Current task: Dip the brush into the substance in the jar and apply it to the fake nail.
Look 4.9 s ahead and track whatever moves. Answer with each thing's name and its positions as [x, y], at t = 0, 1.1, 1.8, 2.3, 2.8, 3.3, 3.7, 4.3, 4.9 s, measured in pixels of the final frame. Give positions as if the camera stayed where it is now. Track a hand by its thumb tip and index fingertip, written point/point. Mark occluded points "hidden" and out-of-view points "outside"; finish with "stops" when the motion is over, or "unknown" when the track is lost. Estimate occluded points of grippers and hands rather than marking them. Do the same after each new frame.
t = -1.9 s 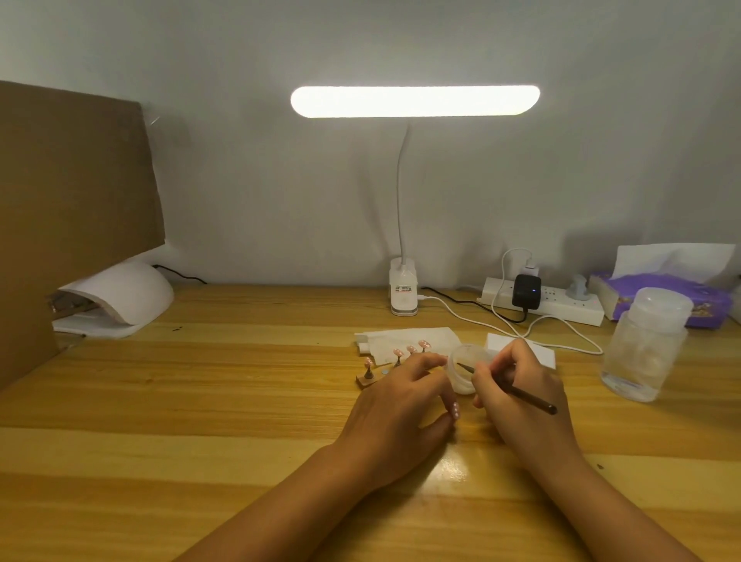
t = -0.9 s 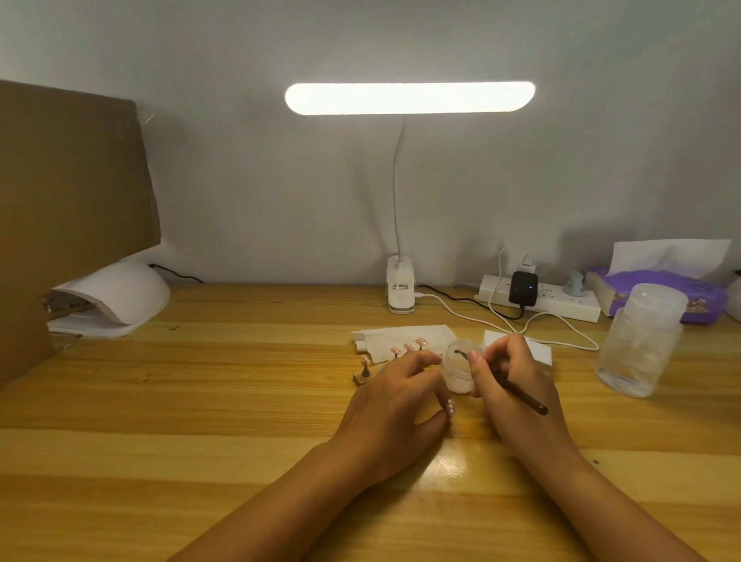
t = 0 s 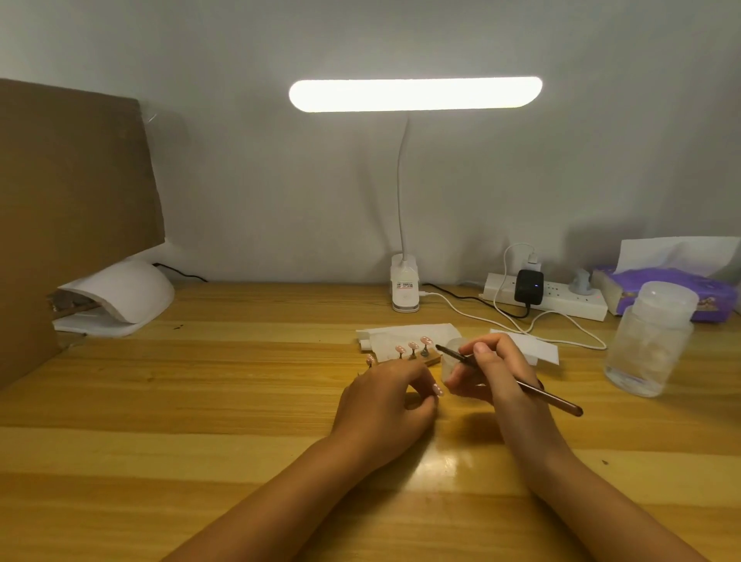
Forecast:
brown nail brush: [512, 381] [523, 385] [517, 390] [526, 380] [522, 386] [515, 388] [532, 386] [518, 388] [512, 389]
right hand: [476, 347]/[457, 355] [454, 368]/[462, 378] [446, 379]/[454, 384] [460, 348]/[462, 359] [454, 370]/[462, 381] [453, 379]/[461, 385] [465, 365]/[472, 376] [451, 361]/[457, 377] [444, 382]/[453, 390]

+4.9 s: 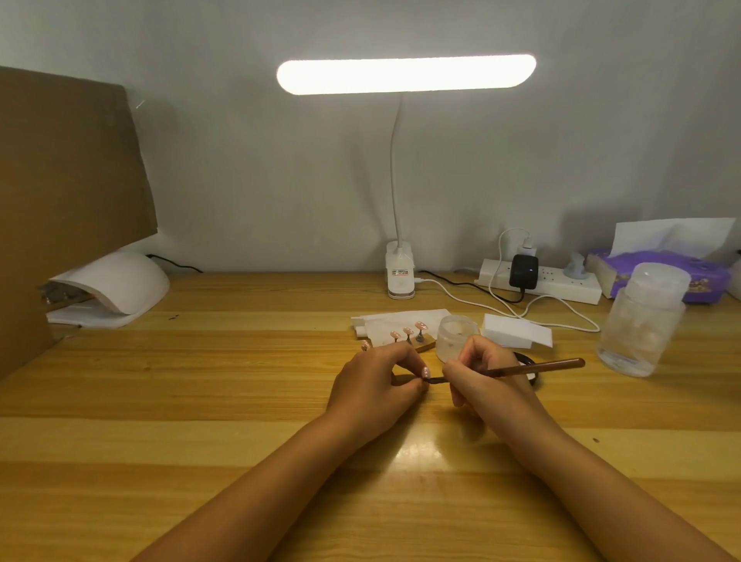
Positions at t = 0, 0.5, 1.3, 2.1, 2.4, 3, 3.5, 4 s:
brown nail brush: [506, 371] [518, 367] [510, 370] [524, 363] [512, 368] stops
right hand: [438, 365]/[448, 373] [448, 332]/[451, 347] [445, 355]/[453, 364] [459, 343]/[466, 353] [447, 340]/[451, 345] [443, 353]/[451, 362] [440, 366]/[447, 372] [446, 360]/[452, 366]

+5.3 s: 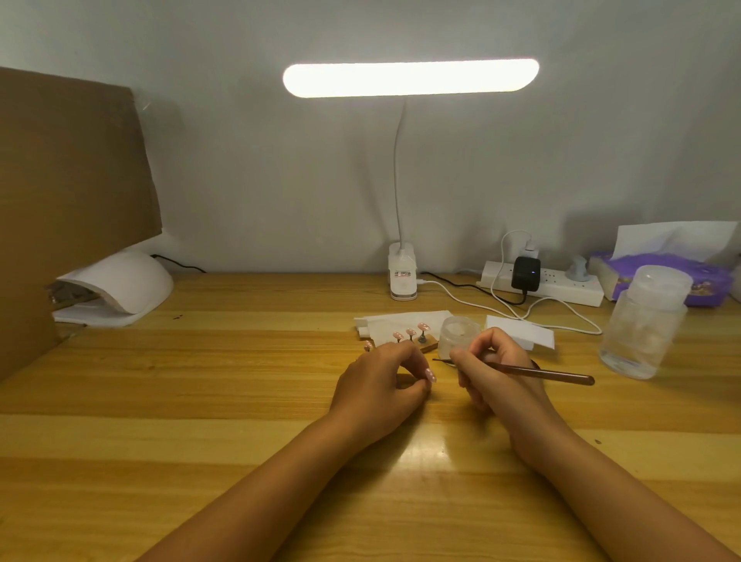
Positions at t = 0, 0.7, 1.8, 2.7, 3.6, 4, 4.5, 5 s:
pink fake nail on a small stand: [430, 374] [430, 373] [426, 374] [427, 373] [427, 376] [385, 328] [383, 343] [376, 347]
left hand: [433, 380]/[433, 378] [431, 379]/[431, 373] [429, 380]/[429, 376] [430, 380]/[430, 375] [429, 380]/[433, 377] [386, 332]/[384, 332] [390, 348]/[386, 346] [389, 351]/[381, 345]
right hand: [450, 349]/[462, 354] [441, 365]/[449, 364] [445, 355]/[451, 366] [444, 365]/[451, 370] [452, 360]/[457, 369] [455, 343]/[457, 359] [447, 346]/[451, 363] [448, 347]/[453, 363]

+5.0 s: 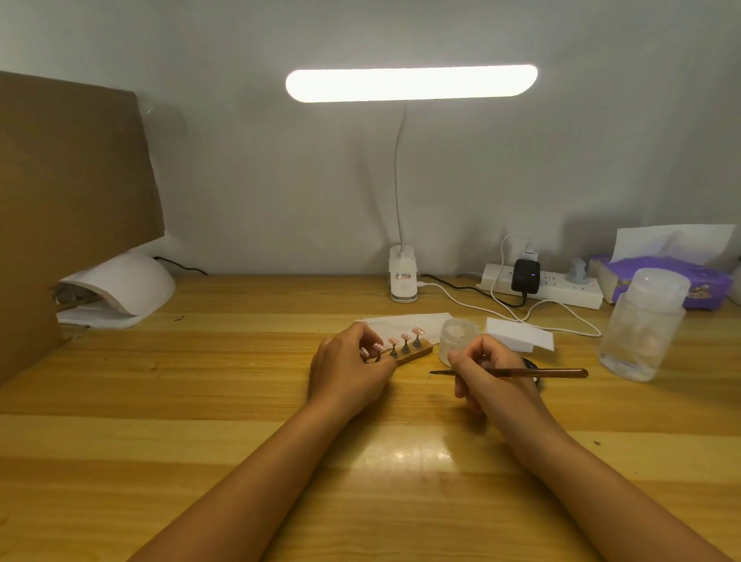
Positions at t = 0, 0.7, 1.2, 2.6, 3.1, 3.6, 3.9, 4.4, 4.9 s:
brown nail brush: [509, 372] [520, 370] [511, 360] [500, 365] [496, 365] [498, 363] [497, 362] [509, 360] [507, 368]
pink fake nail on a small stand: [393, 343] [391, 342] [392, 347] [445, 384] [445, 384] [444, 382] [444, 383] [439, 377] [436, 379]
left hand: [389, 353]/[382, 346] [400, 350]/[396, 340] [397, 342]/[397, 338] [431, 382]/[432, 377] [433, 381]/[432, 376] [435, 379]/[433, 374] [437, 375]/[434, 371] [438, 371]/[434, 363] [434, 385]/[432, 375]
right hand: [448, 348]/[453, 365] [460, 330]/[465, 353] [485, 333]/[490, 337] [468, 344]/[477, 346] [467, 339]/[477, 344] [469, 334]/[478, 341] [468, 332]/[478, 340] [480, 329]/[480, 331] [457, 339]/[452, 343]

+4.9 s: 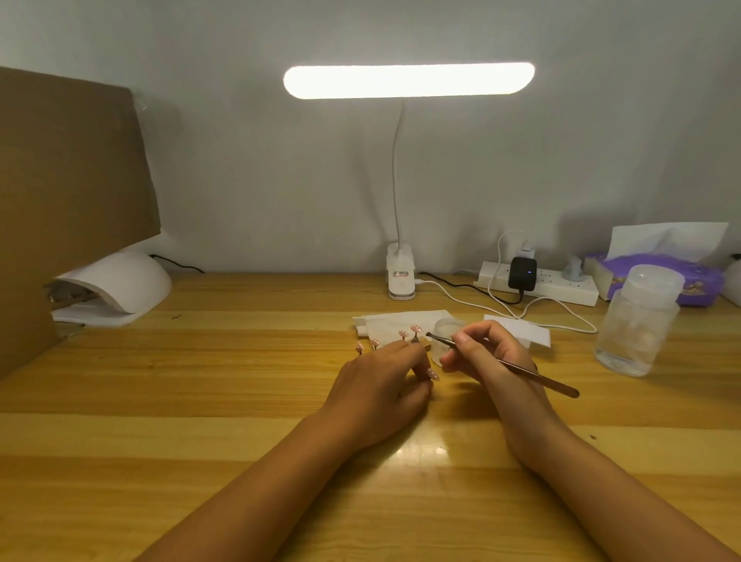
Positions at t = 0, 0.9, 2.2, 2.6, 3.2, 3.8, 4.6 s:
right hand: [455, 336]/[449, 339] [446, 351]/[453, 363] [440, 356]/[449, 365] [443, 363]/[452, 371] [437, 352]/[447, 366] [444, 345]/[452, 361] [452, 349]/[457, 361]

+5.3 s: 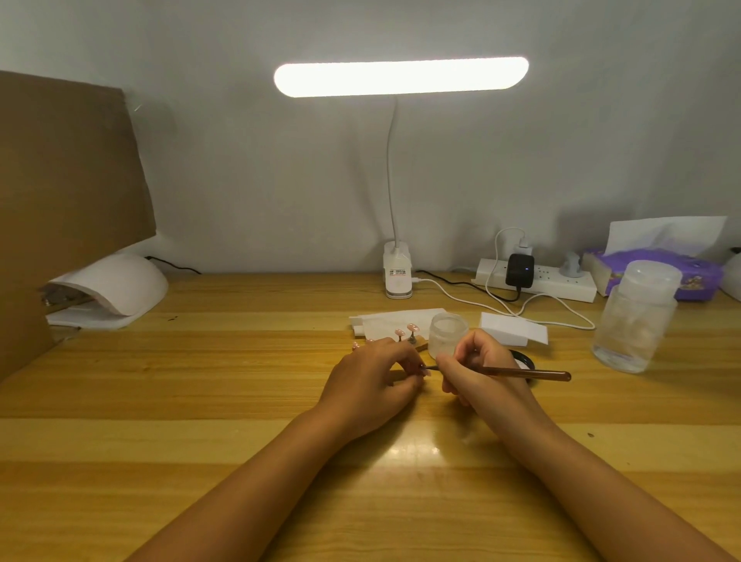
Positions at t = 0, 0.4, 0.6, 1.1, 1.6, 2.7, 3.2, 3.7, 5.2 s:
right hand: [434, 357]/[446, 360] [438, 365]/[448, 363] [446, 358]/[454, 360] [439, 362]/[448, 362] [445, 345]/[453, 354] [443, 359]/[451, 364] [442, 362]/[450, 365] [444, 360]/[451, 364] [436, 358]/[444, 361]

